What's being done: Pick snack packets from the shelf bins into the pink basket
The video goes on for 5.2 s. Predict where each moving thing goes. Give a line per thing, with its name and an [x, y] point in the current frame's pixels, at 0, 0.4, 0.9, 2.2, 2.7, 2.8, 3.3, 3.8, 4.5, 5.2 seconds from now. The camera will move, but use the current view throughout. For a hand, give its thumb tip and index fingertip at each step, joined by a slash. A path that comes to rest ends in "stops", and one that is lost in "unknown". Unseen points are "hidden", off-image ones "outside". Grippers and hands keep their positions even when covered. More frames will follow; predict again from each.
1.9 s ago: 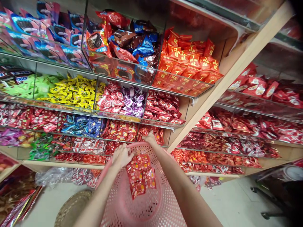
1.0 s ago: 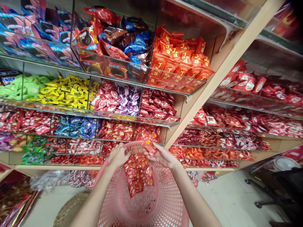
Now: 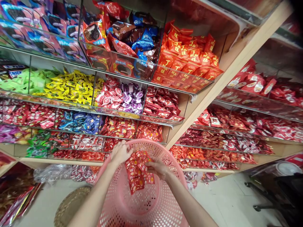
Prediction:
small red snack packet: hidden hidden hidden [152, 135] [149, 150] [148, 154] [144, 160] [143, 160] hidden hidden
right hand: [145, 164]/[145, 159] [137, 163]/[141, 159] [138, 163]/[140, 160] [153, 130]/[151, 132] [152, 144]/[148, 148] [149, 149]/[149, 154] [144, 161]/[143, 161] [142, 161]/[145, 162] [150, 139]/[154, 144] [147, 134]/[148, 128]

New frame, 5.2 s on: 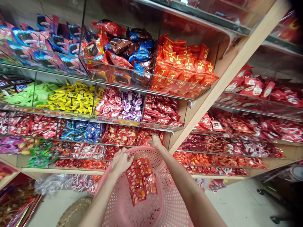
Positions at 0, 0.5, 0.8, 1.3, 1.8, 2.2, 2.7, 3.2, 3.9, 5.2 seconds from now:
small red snack packet: hidden hidden [157, 139] [141, 160] hidden hidden hidden hidden hidden hidden
small red snack packet: hidden hidden hidden hidden hidden hidden [159, 140] [148, 155] [147, 161] hidden
right hand: [148, 141]/[149, 134] [154, 137]/[152, 139] [159, 136]/[156, 137] [143, 156]/[141, 162] [149, 147]/[147, 149] [155, 142]/[152, 138] [160, 137]/[159, 138] [154, 152]/[154, 154] [149, 160]/[151, 158] [158, 140]/[154, 136]

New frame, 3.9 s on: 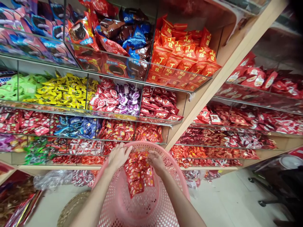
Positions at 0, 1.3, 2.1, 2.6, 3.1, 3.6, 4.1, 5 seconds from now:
pink plastic basket: [141, 192] [142, 187] [142, 189] [143, 190] [142, 191] [142, 190] stops
small red snack packet: hidden hidden [152, 143] [139, 163] [140, 161] hidden hidden hidden
right hand: [147, 154]/[150, 152] [156, 135]/[152, 131] [156, 140]/[154, 139] [140, 161]/[140, 161] [143, 161]/[141, 159] [152, 139]/[150, 139] [153, 136]/[152, 131] [159, 135]/[156, 133]

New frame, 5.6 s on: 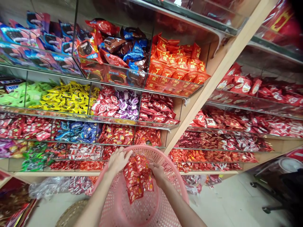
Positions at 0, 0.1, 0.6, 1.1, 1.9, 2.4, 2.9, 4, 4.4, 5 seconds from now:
small red snack packet: hidden hidden hidden hidden hidden hidden [150, 138] [135, 159] [136, 159] hidden
right hand: [147, 164]/[150, 167] [147, 165]/[150, 168] [147, 165]/[149, 167] [150, 156]/[151, 158] [144, 138]/[145, 137] unknown

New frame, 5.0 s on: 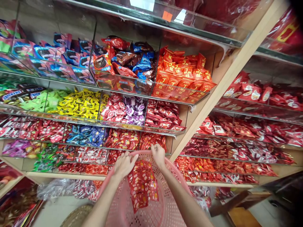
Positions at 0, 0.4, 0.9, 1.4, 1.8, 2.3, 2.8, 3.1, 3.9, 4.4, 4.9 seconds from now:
small red snack packet: hidden hidden hidden [149, 145] [153, 142] [148, 154] [149, 163] [147, 166] hidden hidden hidden
right hand: [152, 145]/[153, 151] [148, 139]/[144, 136] [149, 139]/[147, 140] [149, 145]/[149, 146] [156, 139]/[156, 142] [154, 151]/[153, 153] [153, 160]/[153, 163] [153, 193]/[155, 196] [145, 194]/[149, 199] [162, 144]/[163, 147] unknown

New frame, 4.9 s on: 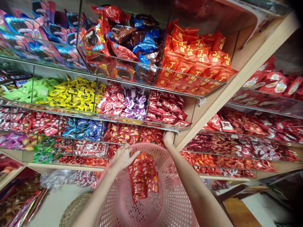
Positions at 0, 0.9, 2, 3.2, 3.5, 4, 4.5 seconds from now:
pink plastic basket: [147, 194] [146, 194] [147, 202] [148, 205] stops
small red snack packet: hidden [162, 150] [160, 174] [157, 191] hidden hidden hidden
left hand: [138, 152]/[131, 157] [139, 148]/[132, 154] [140, 153]/[132, 158] [139, 155]/[131, 160] stops

